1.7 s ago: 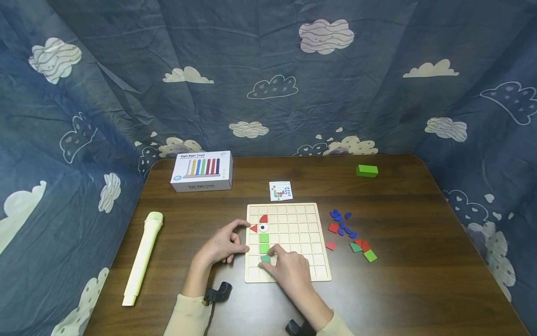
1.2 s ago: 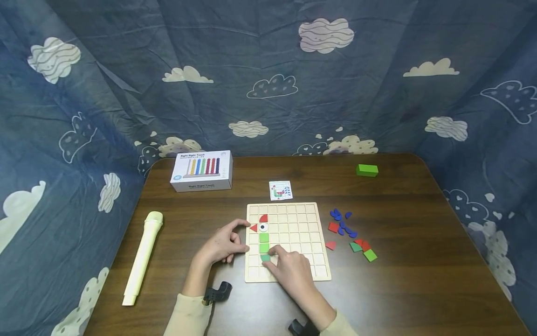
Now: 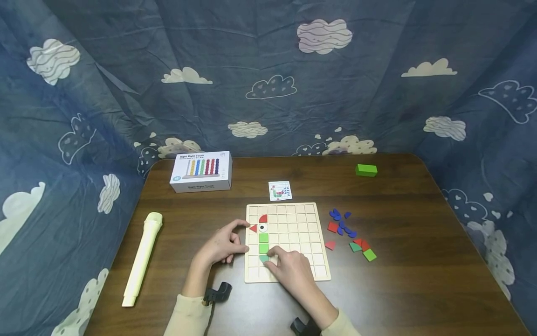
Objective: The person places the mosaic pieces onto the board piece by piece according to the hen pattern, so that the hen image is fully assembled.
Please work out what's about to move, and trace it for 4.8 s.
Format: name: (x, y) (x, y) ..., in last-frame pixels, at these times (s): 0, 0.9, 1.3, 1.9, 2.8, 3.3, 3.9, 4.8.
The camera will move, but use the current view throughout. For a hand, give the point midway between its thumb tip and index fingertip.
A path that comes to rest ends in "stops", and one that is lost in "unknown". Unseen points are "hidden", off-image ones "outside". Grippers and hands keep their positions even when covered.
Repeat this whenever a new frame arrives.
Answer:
light green square tile: (370, 255) (370, 255) (370, 255) (353, 247) (282, 255) (275, 258) stops
right hand: (274, 258) (354, 243) (377, 253) (359, 247) (290, 255) (284, 257) stops

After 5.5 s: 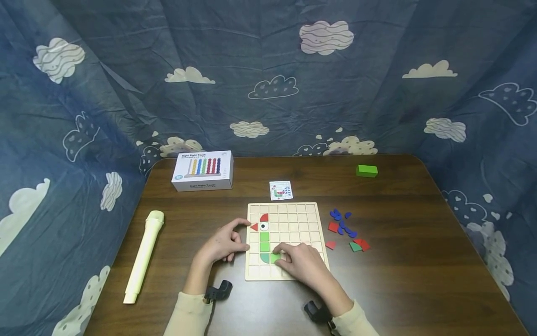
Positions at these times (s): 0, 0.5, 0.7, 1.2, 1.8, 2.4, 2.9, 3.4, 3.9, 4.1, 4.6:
teal quarter-circle tile: (356, 246) (356, 246) (356, 246) (353, 246) (351, 247) (352, 245) (348, 247) (312, 247) (287, 257) stops
right hand: (283, 255) (347, 243) (361, 247) (359, 245) (356, 245) (356, 245) (354, 245) (317, 248) (294, 257) stops

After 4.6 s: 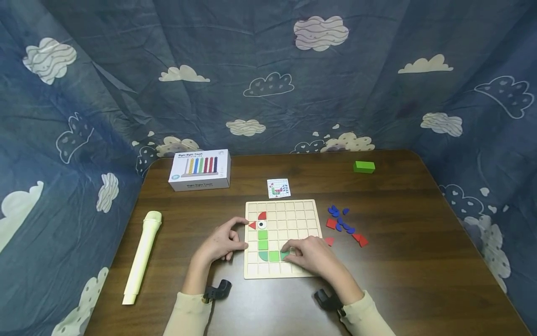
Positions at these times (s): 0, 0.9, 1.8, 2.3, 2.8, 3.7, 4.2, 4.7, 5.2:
red quarter-circle tile: (330, 242) hidden (328, 241) (329, 238) (315, 245) (309, 248) (307, 248) (301, 243) (279, 243)
right hand: (291, 255) (332, 236) (337, 240) (338, 237) (326, 234) (319, 249) (315, 248) (307, 242) (286, 241)

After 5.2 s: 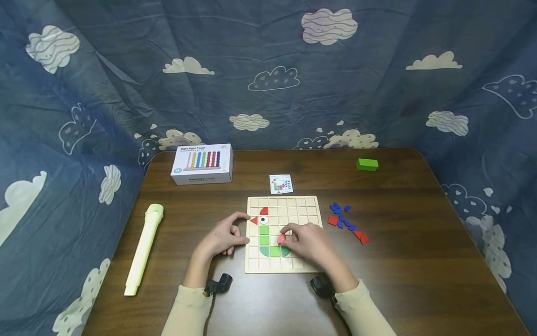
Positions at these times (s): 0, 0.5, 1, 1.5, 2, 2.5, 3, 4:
right hand: (288, 237) (281, 238) (283, 234) (280, 238) (281, 238) (281, 240) (326, 222) (330, 222)

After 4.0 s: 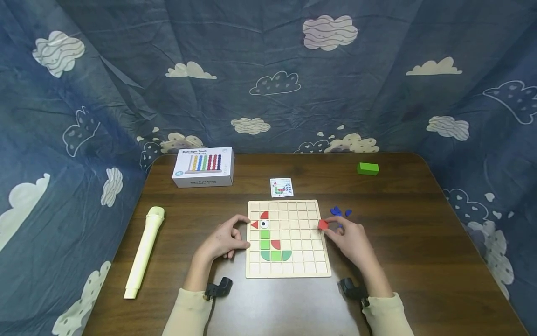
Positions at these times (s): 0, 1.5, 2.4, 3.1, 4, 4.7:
red square tile: (323, 225) (286, 244) stops
right hand: (331, 225) (293, 243) (336, 233) (372, 242) (372, 235) (370, 234)

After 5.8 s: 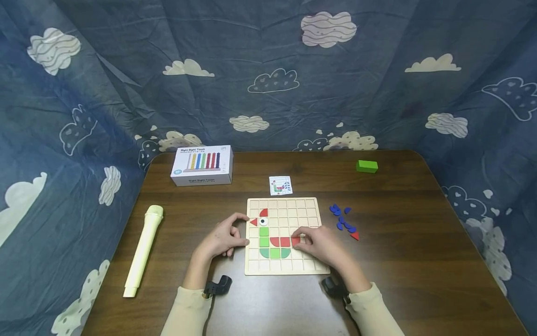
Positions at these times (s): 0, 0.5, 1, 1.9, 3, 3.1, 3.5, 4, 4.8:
red triangle tile: (355, 236) (355, 236) (355, 236) (355, 236) (354, 234) (350, 233) (302, 244) (277, 260) (274, 265)
right hand: (301, 242) (301, 240) (299, 239) (306, 235) (362, 234) (358, 232) (310, 243) (284, 259) (282, 262)

